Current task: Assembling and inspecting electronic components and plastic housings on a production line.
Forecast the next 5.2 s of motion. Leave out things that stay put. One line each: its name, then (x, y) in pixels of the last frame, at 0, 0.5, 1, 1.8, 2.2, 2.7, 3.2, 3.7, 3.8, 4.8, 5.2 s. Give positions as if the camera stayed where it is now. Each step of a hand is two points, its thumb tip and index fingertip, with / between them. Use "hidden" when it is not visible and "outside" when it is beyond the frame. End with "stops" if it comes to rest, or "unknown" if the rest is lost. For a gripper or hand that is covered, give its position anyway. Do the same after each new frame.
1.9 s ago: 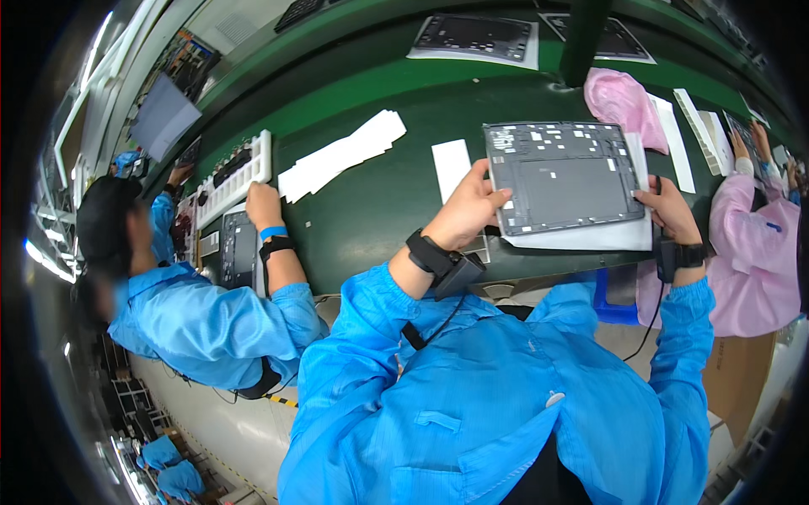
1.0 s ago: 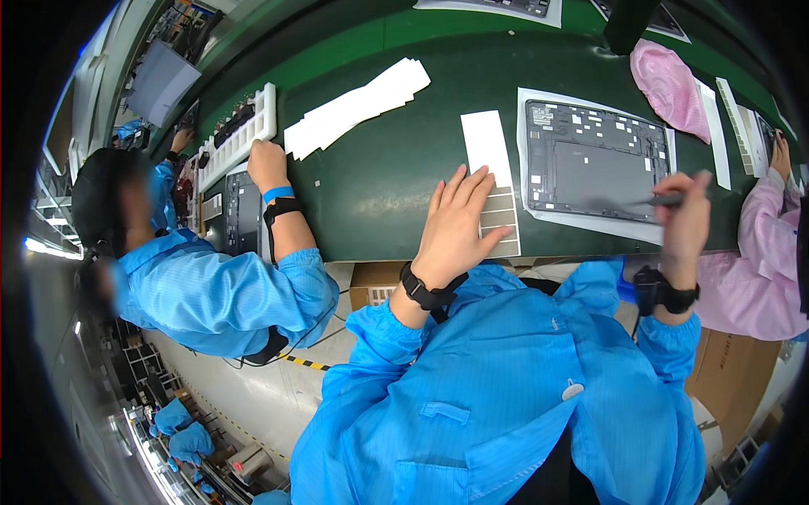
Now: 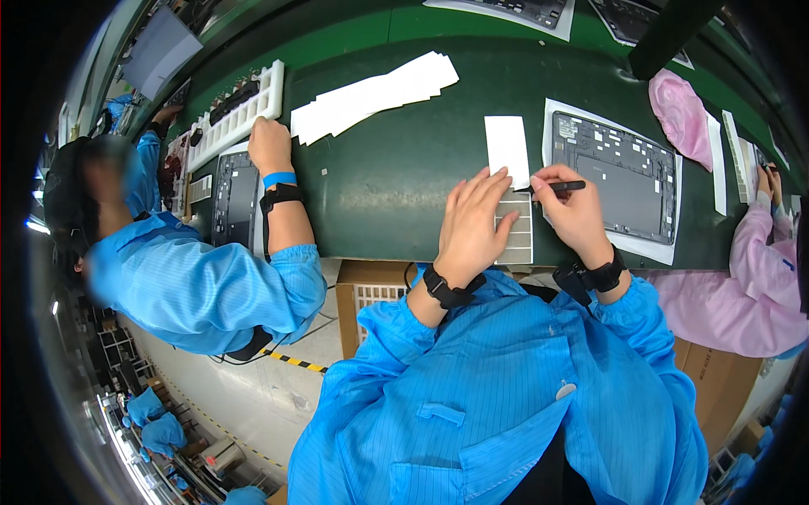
black tweezers: (552, 187) (609, 190) (595, 189) (614, 188) (560, 177) (548, 181) (546, 182) (687, 214) (694, 223) (688, 220) (688, 219)
white strip of grey stickers: (509, 188) (509, 188) (509, 188) (516, 178) (523, 189) (510, 187) (503, 172) stops
left hand: (511, 215)/(508, 178) (506, 203)/(507, 169) (546, 216)/(545, 186) (563, 228)/(553, 185) (504, 214)/(496, 172) (507, 216)/(505, 172) (508, 216)/(498, 170) (507, 216)/(508, 187) (581, 252)/(588, 230) (656, 252)/(665, 220) (654, 247)/(661, 218)
right hand: (537, 180)/(534, 181) (603, 175)/(595, 173) (584, 179)/(577, 177) (607, 174)/(599, 175) (552, 170)/(545, 177) (539, 174)/(534, 181) (535, 175)/(529, 171) (691, 203)/(683, 195) (695, 213)/(688, 205) (684, 217)/(682, 210) (684, 215)/(682, 210)

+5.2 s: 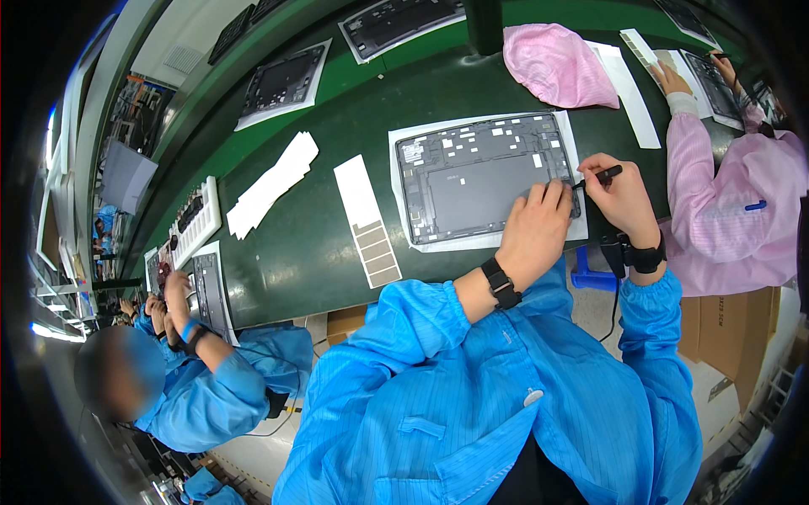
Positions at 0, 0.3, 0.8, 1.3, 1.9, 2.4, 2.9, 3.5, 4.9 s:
dark tablet housing on white sheet: (483, 178) (483, 178) (483, 178) (483, 178) (483, 178) (483, 178) (483, 178) (483, 178) (295, 43)
black tweezers: (597, 177) (632, 159) (407, 204) (387, 203) (454, 156) (588, 128) (579, 131) (616, 118) (548, 191)
left hand: (566, 223)/(563, 190) (567, 218)/(566, 191) (368, 244)/(350, 212) (385, 250)/(360, 213) (370, 245)/(350, 213) (522, 220)/(524, 198) (549, 194)/(546, 174) (566, 182)/(553, 155) (231, 41)/(240, 44)
right hand: (588, 175)/(586, 170) (627, 145)/(617, 148) (396, 200)/(397, 208) (379, 201)/(381, 207) (443, 147)/(436, 146) (580, 120)/(573, 119) (574, 129)/(571, 124) (615, 105)/(604, 114) (540, 188)/(557, 193)

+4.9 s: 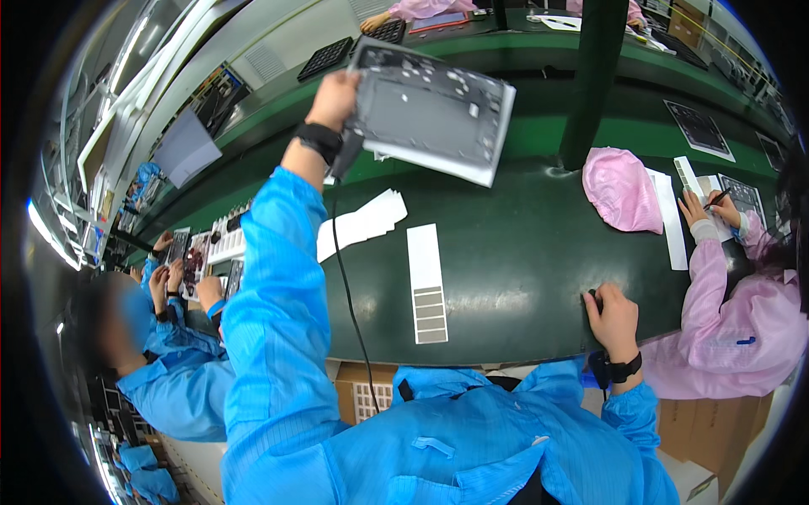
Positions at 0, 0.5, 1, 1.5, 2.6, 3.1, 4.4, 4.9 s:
dark tablet housing on white sheet: (427, 109) (549, 24) (610, 66) (442, 185) stops
dark tablet housing on white sheet: (469, 120) (469, 120) (469, 120) (469, 120) (434, 122) (401, 117) (523, 276) (523, 276)
black tweezers: (594, 298) (590, 304) (595, 310) (593, 306) hidden hidden (632, 315) (493, 314)
white strip of grey stickers: (427, 284) (427, 284) (427, 284) (427, 284) (399, 294) (403, 295) (416, 301) (416, 301)
left hand: (359, 74)/(362, 80) (511, 4)/(509, 7) (545, 60)/(546, 52) (483, 99)/(473, 99) (368, 146)/(366, 144) (344, 136)/(341, 132) (398, 314)/(390, 290) (448, 344)/(440, 312)
right hand: (589, 295)/(601, 301) (590, 301)/(600, 309) (598, 306)/(605, 313) (596, 304)/(604, 310) (415, 335)/(403, 317) (425, 336)/(417, 313) (640, 281)/(634, 291) (490, 309)/(488, 309)

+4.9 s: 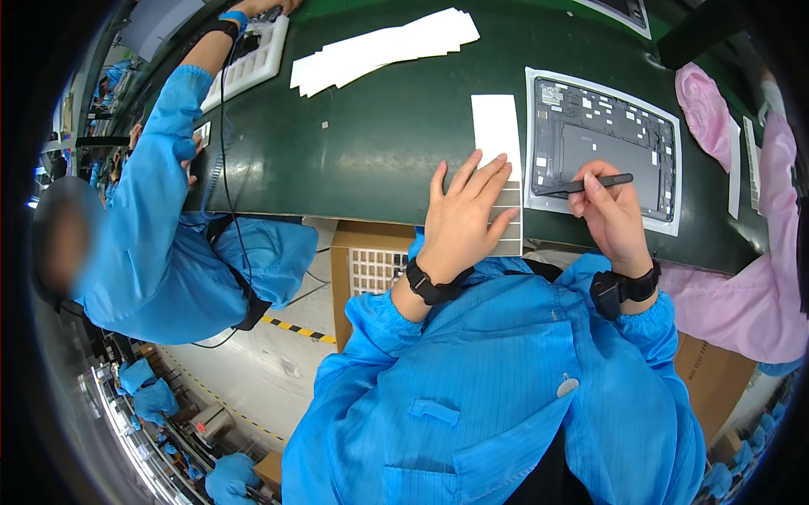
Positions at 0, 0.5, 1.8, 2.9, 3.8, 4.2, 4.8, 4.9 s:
black tweezers: (587, 184) (560, 181) (590, 164) (584, 166) (560, 160) (542, 160) (557, 150) (575, 149)
left hand: (511, 211)/(507, 168) (509, 208)/(507, 163) (509, 188)/(509, 155) (524, 201)/(529, 168) (482, 189)/(482, 148) (487, 189)/(484, 148) (487, 186)/(486, 145) (484, 183)/(485, 142)
right hand: (588, 177)/(580, 177) (550, 174)/(547, 178) (581, 154)/(575, 148) (573, 158)/(568, 157) (552, 154)/(548, 157) (530, 153)/(528, 158) (549, 141)/(540, 136) (569, 139)/(559, 135)

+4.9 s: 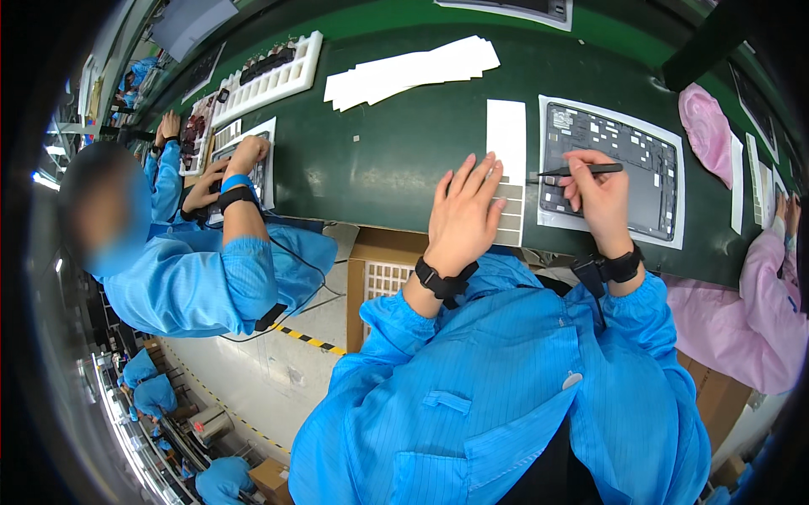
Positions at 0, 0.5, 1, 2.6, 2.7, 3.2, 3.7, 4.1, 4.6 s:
black tweezers: (579, 170) (695, 218) (685, 219) (539, 178) (539, 178) (544, 178) (540, 176) (613, 168) (700, 220)
left hand: (496, 201)/(498, 164) (614, 263)/(626, 244) (640, 260)/(656, 234) (494, 204)/(485, 162) (497, 205)/(486, 163) (502, 202)/(490, 161) unknown
right hand: (574, 161)/(565, 158) (695, 208)/(688, 202) (680, 212)/(676, 207) (532, 173)/(531, 175) (529, 173)/(529, 175) (536, 170)/(531, 174) (530, 170)/(526, 173) (602, 155)/(592, 153) (699, 210)/(690, 205)

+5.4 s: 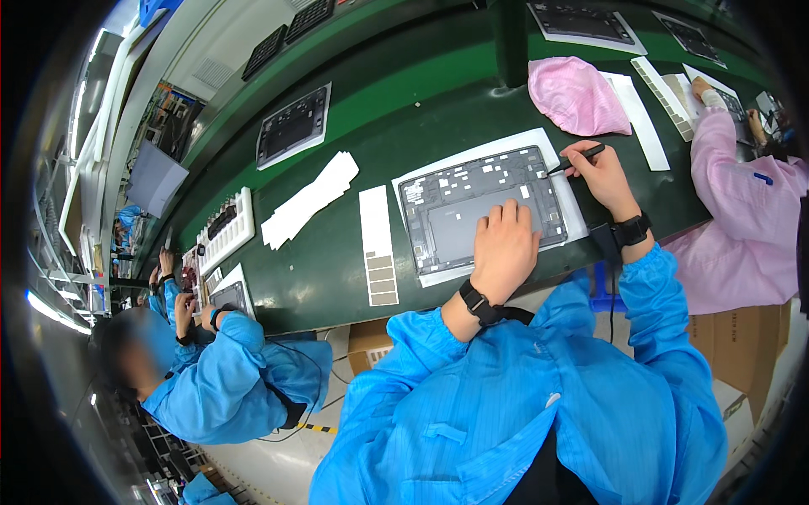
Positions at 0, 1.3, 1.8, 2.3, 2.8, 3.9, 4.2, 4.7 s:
dark tablet housing on white sheet: (480, 210) (480, 210) (480, 210) (486, 207) (459, 168) (355, 83) stops
dark tablet housing on white sheet: (583, 24) (583, 24) (583, 24) (583, 24) (583, 24) (498, 17) (511, 20) (298, 51)
black tweezers: (576, 159) (563, 155) (621, 168) (564, 192) (570, 196) (578, 188) stops
left hand: (537, 236)/(525, 217) (544, 202)/(540, 174) (478, 222)/(465, 214) (417, 214)/(408, 221) (379, 149)/(383, 155) (475, 32)/(467, 32) (469, 27)/(466, 30) (309, 37)/(309, 34)
right hand: (568, 154)/(563, 154) (557, 156)/(556, 156) (622, 146)/(595, 149) (562, 200)/(559, 179) (566, 203)/(565, 187) (573, 206)/(572, 189) (576, 205)/(574, 194) (575, 192)/(571, 183)

